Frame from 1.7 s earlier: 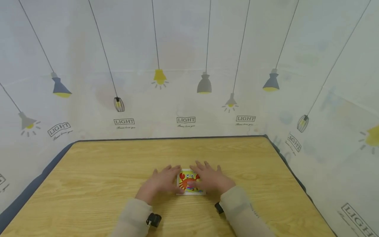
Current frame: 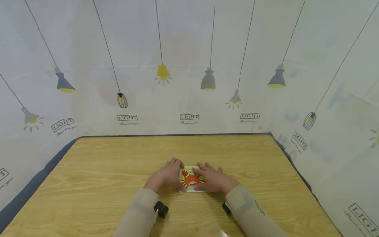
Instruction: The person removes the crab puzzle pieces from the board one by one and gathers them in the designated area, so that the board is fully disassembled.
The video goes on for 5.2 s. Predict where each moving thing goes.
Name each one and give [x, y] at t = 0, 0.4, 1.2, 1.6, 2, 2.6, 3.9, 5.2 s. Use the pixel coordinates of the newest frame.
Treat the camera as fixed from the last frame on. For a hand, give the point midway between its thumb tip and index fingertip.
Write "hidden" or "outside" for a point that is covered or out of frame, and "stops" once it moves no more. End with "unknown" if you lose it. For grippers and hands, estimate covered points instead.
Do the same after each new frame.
puzzle piece with open red claw: [185, 172] [185, 172] [185, 172] [186, 173] [186, 172] [186, 173] [185, 171] [215, 164]
right hand: [194, 176] [194, 175] [187, 171] [188, 168] [188, 168] [187, 170] [185, 169] [214, 160]

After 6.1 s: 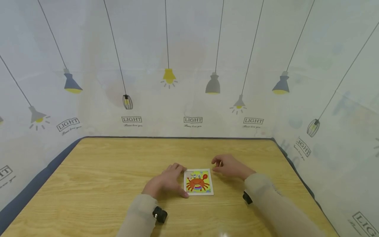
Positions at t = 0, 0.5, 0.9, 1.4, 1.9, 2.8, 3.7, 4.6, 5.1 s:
puzzle piece with crab eyes: [197, 174] [197, 174] [197, 174] [197, 174] [197, 175] [198, 172] [232, 167] stops
right hand: [211, 165] [198, 173] [198, 173] [197, 173] [196, 173] [200, 169] [231, 165] stops

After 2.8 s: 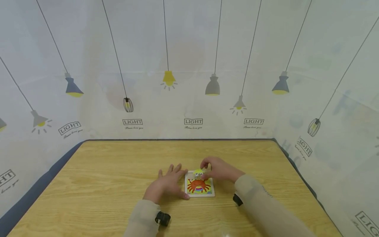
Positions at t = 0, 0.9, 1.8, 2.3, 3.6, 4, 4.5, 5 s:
puzzle piece with crab eyes: [199, 173] [233, 168] [228, 169] stops
right hand: [201, 170] [232, 166] [230, 167] [230, 166] [207, 174] stops

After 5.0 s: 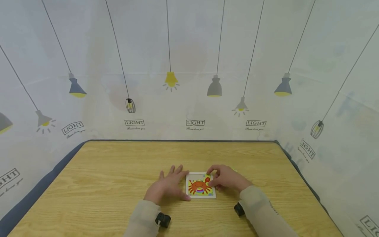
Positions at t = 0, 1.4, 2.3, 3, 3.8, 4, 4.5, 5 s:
puzzle piece with round red claw: [207, 179] [207, 178] [238, 165] [246, 176] [244, 174] stops
right hand: [207, 176] [206, 175] [234, 162] [243, 172] stops

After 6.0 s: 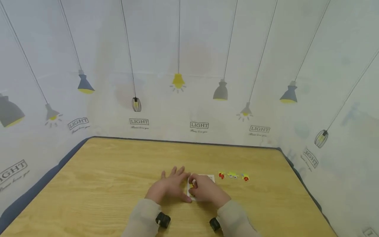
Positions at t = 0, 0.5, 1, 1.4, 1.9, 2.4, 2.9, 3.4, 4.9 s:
puzzle piece with crab legs: [192, 186] [193, 186] [194, 186] [194, 186] [194, 186] [194, 186] [195, 185] [195, 186] [227, 179]
right hand: [190, 184] [189, 189] [192, 184] [192, 185] [192, 184] [192, 184] [193, 184] [192, 184] [225, 179]

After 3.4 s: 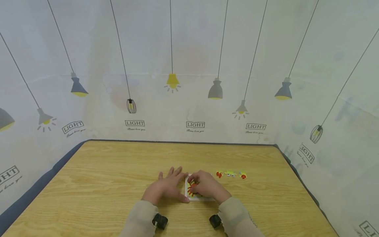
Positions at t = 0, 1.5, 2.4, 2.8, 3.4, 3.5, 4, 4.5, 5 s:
puzzle piece with crab legs: [192, 186] [224, 178] hidden hidden hidden hidden hidden hidden hidden
right hand: [189, 184] [222, 178] [214, 177] [200, 181] stops

